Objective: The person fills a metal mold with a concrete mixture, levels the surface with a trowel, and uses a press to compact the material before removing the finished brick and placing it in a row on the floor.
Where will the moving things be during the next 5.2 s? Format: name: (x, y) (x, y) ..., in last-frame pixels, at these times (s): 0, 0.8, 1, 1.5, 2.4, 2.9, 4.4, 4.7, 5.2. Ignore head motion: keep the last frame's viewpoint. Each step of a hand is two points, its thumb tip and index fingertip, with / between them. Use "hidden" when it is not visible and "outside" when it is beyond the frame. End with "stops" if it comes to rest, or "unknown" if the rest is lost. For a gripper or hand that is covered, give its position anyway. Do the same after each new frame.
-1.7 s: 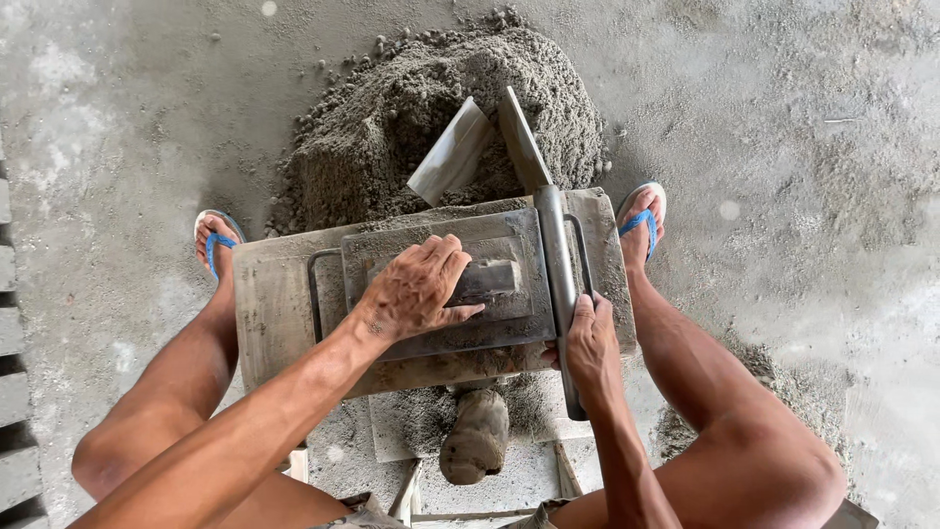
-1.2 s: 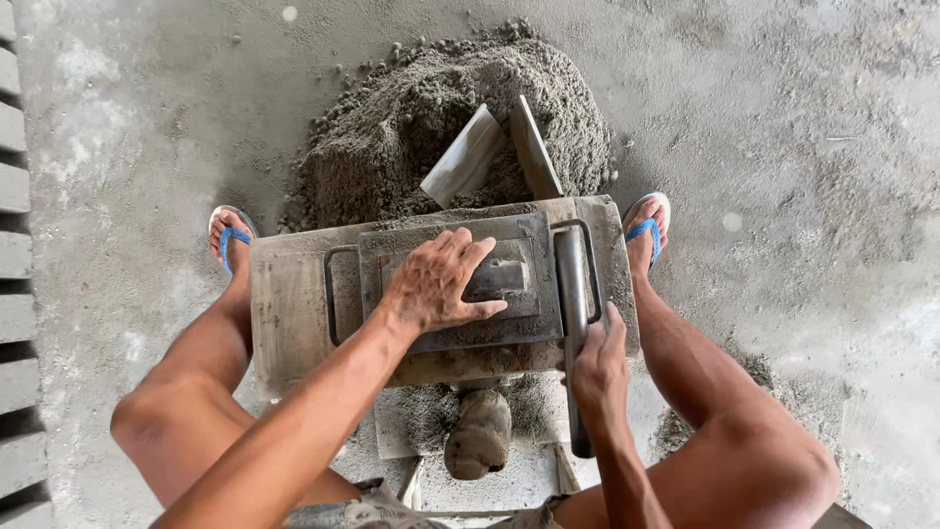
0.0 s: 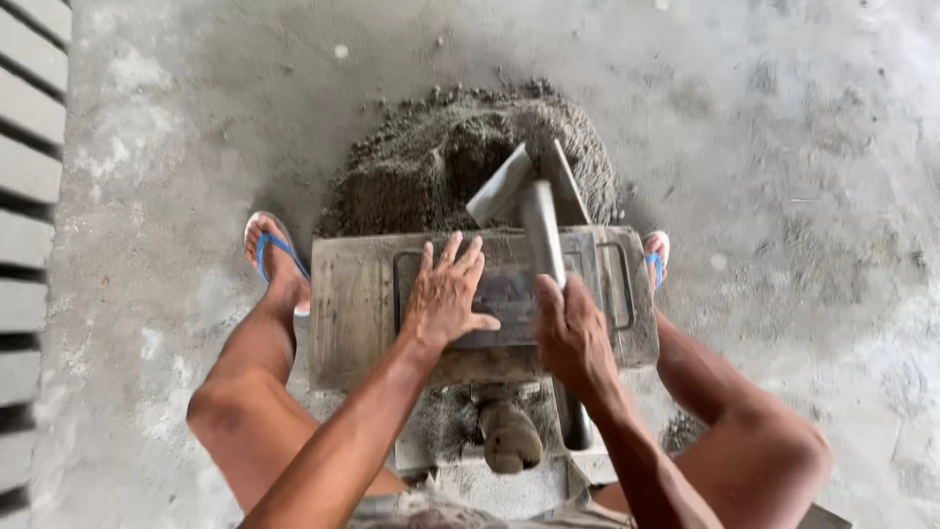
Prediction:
metal brick mold with two handles: (511, 291) (511, 291) (511, 291) (511, 291) (511, 291) (513, 298) (536, 461) (527, 431) (508, 405)
metal press lid with raised grip: (504, 297) (511, 287) (511, 284) (508, 283) (509, 284) (517, 288) (538, 469) (535, 473) (522, 459)
steel pipe: (555, 309) (545, 342) (540, 335) (541, 333) (543, 345) (654, 301) (624, 284) stops
left hand: (500, 338)/(480, 266) (499, 334)/(481, 262) (497, 332)/(482, 262) (499, 333)/(476, 263) (496, 328)/(481, 262) (411, 254)/(411, 271) (414, 424)/(427, 447) (420, 411)/(429, 432) (442, 396)/(439, 411)
right hand: (544, 278)/(544, 310) (528, 303)/(530, 336) (525, 303)/(524, 334) (528, 293)/(523, 330) (532, 318)/(537, 348) (638, 280)/(654, 309) (641, 417)/(614, 430) (636, 406)/(636, 425) (600, 413)/(597, 422)

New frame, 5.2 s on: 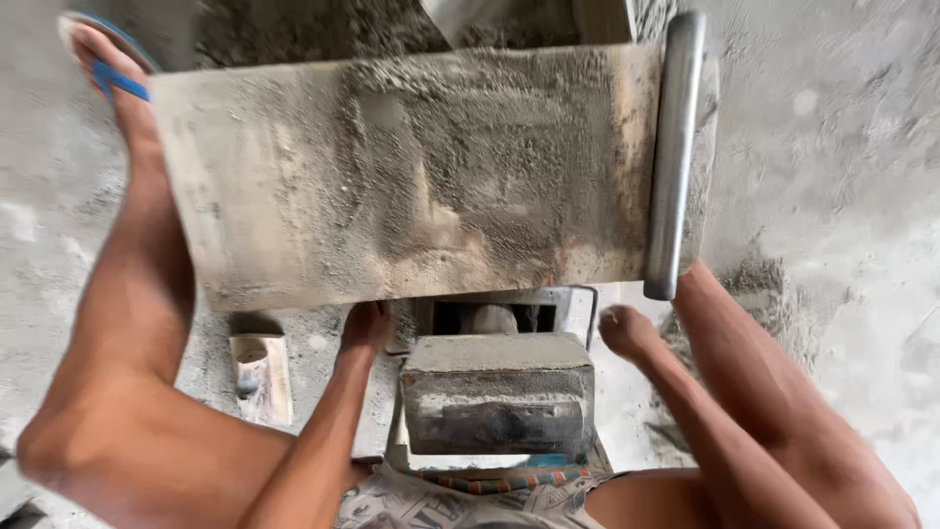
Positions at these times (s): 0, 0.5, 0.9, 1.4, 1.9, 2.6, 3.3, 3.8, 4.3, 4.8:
metal brick mold with two handles: (492, 316) (466, 337) (466, 337) (466, 337) (466, 337) (466, 337) (466, 337) (466, 337) (466, 337) hidden
metal press lid with raised grip: (496, 416) (496, 416) (496, 416) (496, 416) (496, 416) (504, 420) (367, 272) (247, 200) (240, 206) (240, 206)
fresh concrete brick: (496, 364) (496, 364) (496, 364) (496, 364) (496, 364) (496, 364) (496, 364) (496, 364) (496, 364) (502, 345)
left hand: (401, 321)/(401, 330) (128, 115)/(139, 68) outside outside (232, 168)/(252, 168) (541, 517)/(527, 452) (392, 336)/(330, 297) (262, 226)/(165, 222) (357, 354)/(413, 351) (337, 281)/(405, 292)
right hand: (604, 323)/(599, 329) (294, 385)/(255, 336) (244, 211)/(160, 161) (201, 239)/(122, 189) (345, 88)/(342, 71) outside/(623, 453) (406, 339)/(367, 258) (290, 192)/(246, 145) (671, 375)/(620, 354) (616, 308)/(554, 283)

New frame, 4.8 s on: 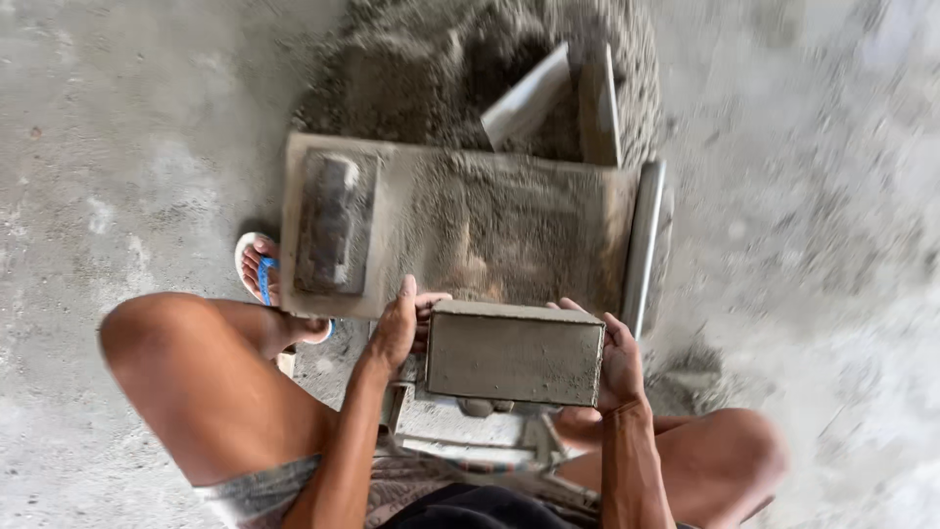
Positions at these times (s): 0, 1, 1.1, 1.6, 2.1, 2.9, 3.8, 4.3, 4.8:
fresh concrete brick: (515, 354) hidden hidden hidden hidden outside outside outside outside

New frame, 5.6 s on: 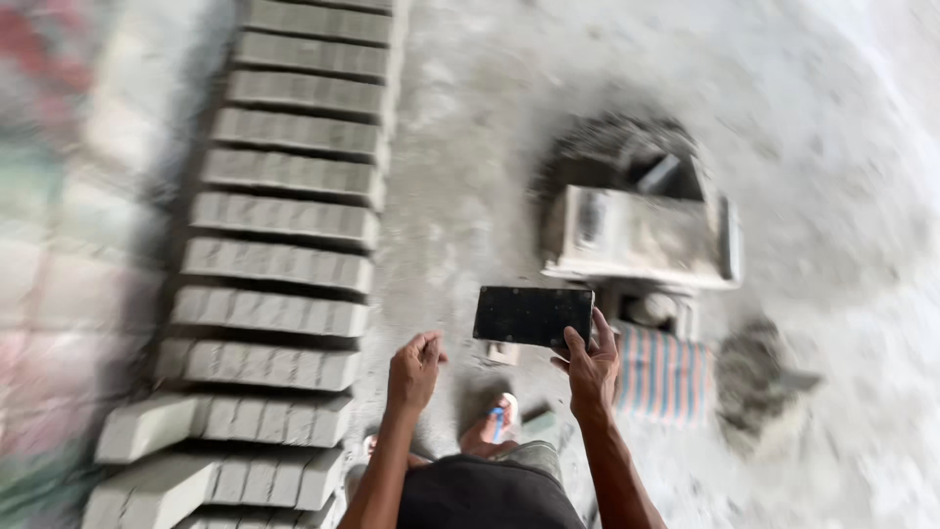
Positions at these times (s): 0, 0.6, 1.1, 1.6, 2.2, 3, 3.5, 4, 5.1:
metal brick mold with two handles: (649, 310) (649, 310) (649, 310) (649, 310) (649, 310) (649, 310) (638, 322) (686, 299) (673, 240)
black rectangular base plate: (535, 316) (721, 223) (760, 203) (694, 237) (678, 231) stops
left hand: (437, 344)/(445, 349) (659, 210)/(650, 194) (740, 191)/(714, 193) (690, 241)/(668, 224) (677, 231)/(652, 219) (681, 271)/(672, 275) (598, 302)/(593, 306) (637, 266)/(638, 280) (677, 172)/(670, 174)
right hand: (570, 337)/(593, 320) (760, 236)/(777, 241) (810, 207)/(821, 202) (719, 243)/(725, 235) (704, 235)/(710, 229) (713, 283)/(712, 291) (684, 321)/(687, 327) (751, 284)/(747, 294) (705, 178)/(706, 181)

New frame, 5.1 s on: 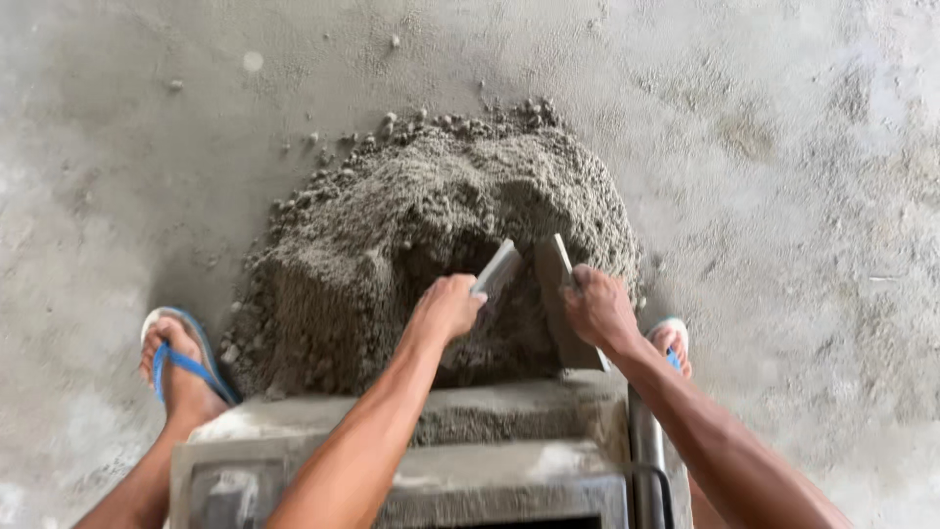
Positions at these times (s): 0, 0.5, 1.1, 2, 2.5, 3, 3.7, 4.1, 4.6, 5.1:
pale flat scraper board: (489, 279) (407, 198) (377, 298) (382, 357) (447, 473) outside (399, 284) (385, 294) (374, 313) (304, 442)
gray-brown flat scraper board: (570, 301) (520, 184) (519, 270) (625, 293) (642, 447) outside (483, 347) (457, 357) (482, 378) (476, 429)
left hand: (484, 310)/(478, 303) (399, 230)/(391, 233) (369, 335)/(368, 324) (382, 476)/(390, 456) outside outside (380, 328)/(382, 307) (378, 320)/(376, 297) (356, 339)/(356, 308) outside/(265, 459)
right hand: (569, 304)/(576, 304) (530, 204)/(544, 215) (523, 284)/(529, 307) (617, 374)/(606, 344) outside/(654, 522) outside (506, 358)/(510, 350) (476, 369)/(480, 367) (491, 385)/(498, 387) (484, 462)/(507, 463)

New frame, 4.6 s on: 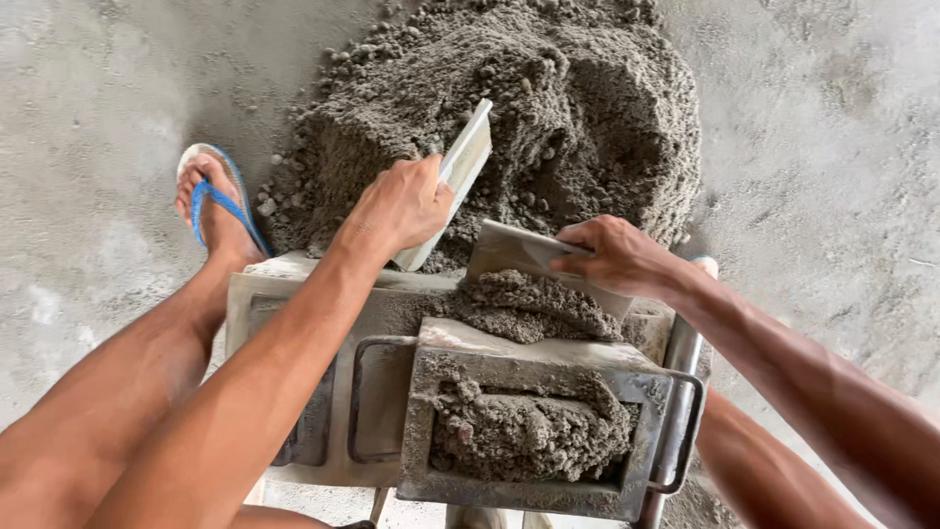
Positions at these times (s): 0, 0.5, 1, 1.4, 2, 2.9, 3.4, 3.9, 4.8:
pale flat scraper board: (451, 179) (404, 319) (479, 415) (491, 440) (571, 528) (514, 493) (342, 424) (488, 174) (524, 266)
gray-brown flat scraper board: (543, 267) (559, 345) outside outside outside outside outside (726, 235) (626, 287)
left hand: (442, 198)/(436, 170) (393, 341)/(375, 282) (439, 490)/(432, 422) outside/(460, 462) (499, 527)/(547, 507) (436, 502)/(471, 433) (313, 475)/(311, 446) (463, 188)/(458, 161) (368, 384)/(376, 388)
right hand: (560, 272)/(562, 277) (565, 331)/(581, 338) (596, 516)/(545, 489) outside/(643, 514) outside outside outside (710, 253)/(712, 278) (712, 474)/(719, 441)

